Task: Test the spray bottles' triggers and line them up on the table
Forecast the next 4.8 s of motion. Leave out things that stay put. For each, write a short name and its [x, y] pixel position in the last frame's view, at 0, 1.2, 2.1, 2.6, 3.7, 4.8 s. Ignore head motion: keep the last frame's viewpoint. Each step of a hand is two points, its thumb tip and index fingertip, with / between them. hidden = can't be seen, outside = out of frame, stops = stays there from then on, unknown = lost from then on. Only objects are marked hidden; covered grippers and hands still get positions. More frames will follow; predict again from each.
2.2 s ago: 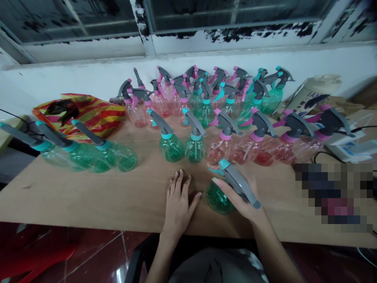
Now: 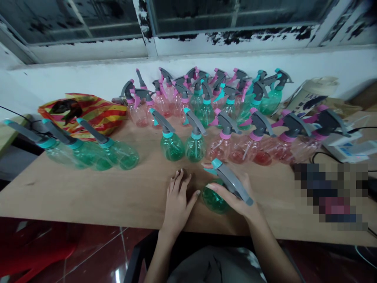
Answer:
green spray bottle: [221, 190] [199, 191] [143, 159] [139, 153] [138, 150] [144, 146]
green spray bottle: [170, 141] [170, 141] [170, 141] [169, 145] [173, 161] [227, 188]
left hand: [196, 191]/[191, 175] [204, 211]/[191, 183] [151, 170]/[136, 155] [148, 164]/[134, 151] [151, 160]/[132, 157] [236, 208]/[218, 173]
right hand: [208, 185]/[206, 171] [208, 211]/[211, 168] [163, 141]/[167, 130] [159, 129]/[166, 128] [167, 144]/[172, 143] [228, 201]/[230, 161]

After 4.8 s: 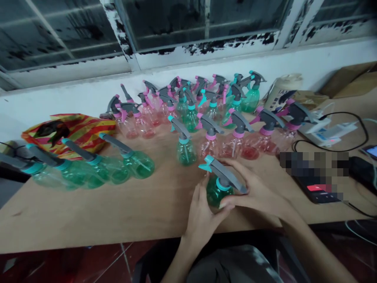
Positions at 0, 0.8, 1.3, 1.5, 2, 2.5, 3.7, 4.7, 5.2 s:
green spray bottle: [220, 187] [230, 189] [230, 191] [230, 191] [229, 191] [221, 189] [217, 187] stops
left hand: [230, 206]/[209, 174] [198, 195]/[190, 179] stops
right hand: [218, 199]/[215, 161] [218, 180]/[217, 171] [217, 181]/[213, 170] [216, 183]/[215, 163] [216, 185]/[216, 165] [208, 183]/[202, 166] [205, 180]/[199, 167] [204, 177]/[203, 175] [205, 180]/[200, 159]

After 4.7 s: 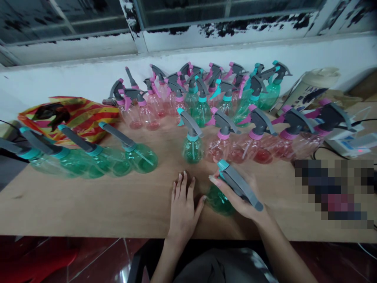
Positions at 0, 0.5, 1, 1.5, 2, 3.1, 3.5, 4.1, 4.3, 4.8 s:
green spray bottle: [227, 193] [226, 192] [226, 192] [226, 192] [226, 192] [226, 192] [228, 196] [193, 195] [174, 182] [162, 157]
left hand: [201, 195]/[195, 179] [201, 195]/[195, 179] [201, 195]/[195, 179] [202, 196]/[195, 179] [201, 195]/[195, 179] [201, 196]/[196, 180] [201, 203]/[200, 189] [198, 211]/[186, 190] [181, 195]/[164, 175] [168, 167]/[150, 152]
right hand: [214, 182]/[213, 179] [215, 185]/[212, 161] [215, 184]/[210, 163] [213, 183]/[211, 176] [214, 185]/[209, 167] [213, 181]/[213, 176] [214, 190]/[213, 176] [178, 222]/[181, 172] [189, 206]/[193, 173] [187, 129]/[196, 119]

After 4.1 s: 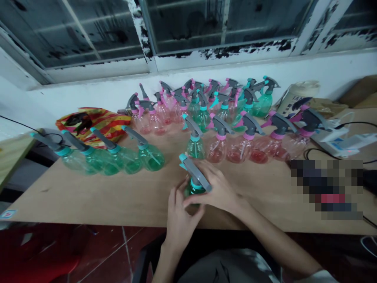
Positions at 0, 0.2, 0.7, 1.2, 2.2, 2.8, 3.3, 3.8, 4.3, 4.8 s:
green spray bottle: [196, 183] [180, 174] [170, 155] [170, 151] stops
green spray bottle: [195, 143] [195, 143] [195, 143] [194, 148] [230, 189] [239, 193] [239, 190] stops
left hand: [200, 200]/[190, 181] [186, 185]/[171, 169] [175, 164]/[160, 150] [177, 160]/[159, 146] [236, 208]/[220, 182] [242, 215]/[224, 184] [208, 192]/[202, 175] stops
right hand: [183, 201]/[186, 163] [192, 188]/[196, 163] [191, 129]/[198, 122] [188, 132]/[194, 130] [236, 194]/[239, 169] [235, 181]/[233, 168] [229, 176]/[228, 168] [227, 178]/[226, 164] [228, 177]/[223, 162] [228, 176]/[223, 167]

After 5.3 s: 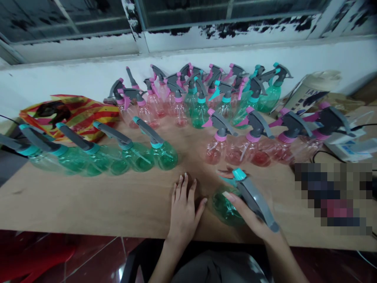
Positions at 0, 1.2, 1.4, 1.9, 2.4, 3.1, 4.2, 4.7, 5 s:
right hand: [225, 194]/[220, 177] [226, 194]/[222, 186] [225, 197]/[221, 185] [226, 196]/[223, 174] [226, 194]/[221, 175] [224, 193]/[223, 181] [225, 193]/[221, 175] [223, 193]/[222, 183] unknown

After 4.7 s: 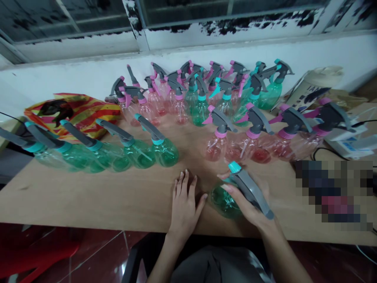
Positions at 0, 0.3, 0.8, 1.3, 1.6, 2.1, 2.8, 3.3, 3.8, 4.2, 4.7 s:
green spray bottle: [232, 195] [233, 195] [235, 194] [195, 157] [190, 150] [188, 145] stops
pink spray bottle: [218, 141] [218, 141] [218, 141] [218, 141] [218, 141] [218, 141] [218, 142] [227, 178] [245, 201] [252, 196] [248, 195]
left hand: [202, 194]/[197, 178] [203, 194]/[197, 177] [201, 196]/[196, 179] [193, 204]/[187, 184] [193, 204]/[187, 184] [192, 203]/[187, 183] [190, 202]/[186, 181] [219, 202]/[205, 172] [242, 223]/[232, 183] [221, 213]/[207, 176] [208, 195]/[202, 174]

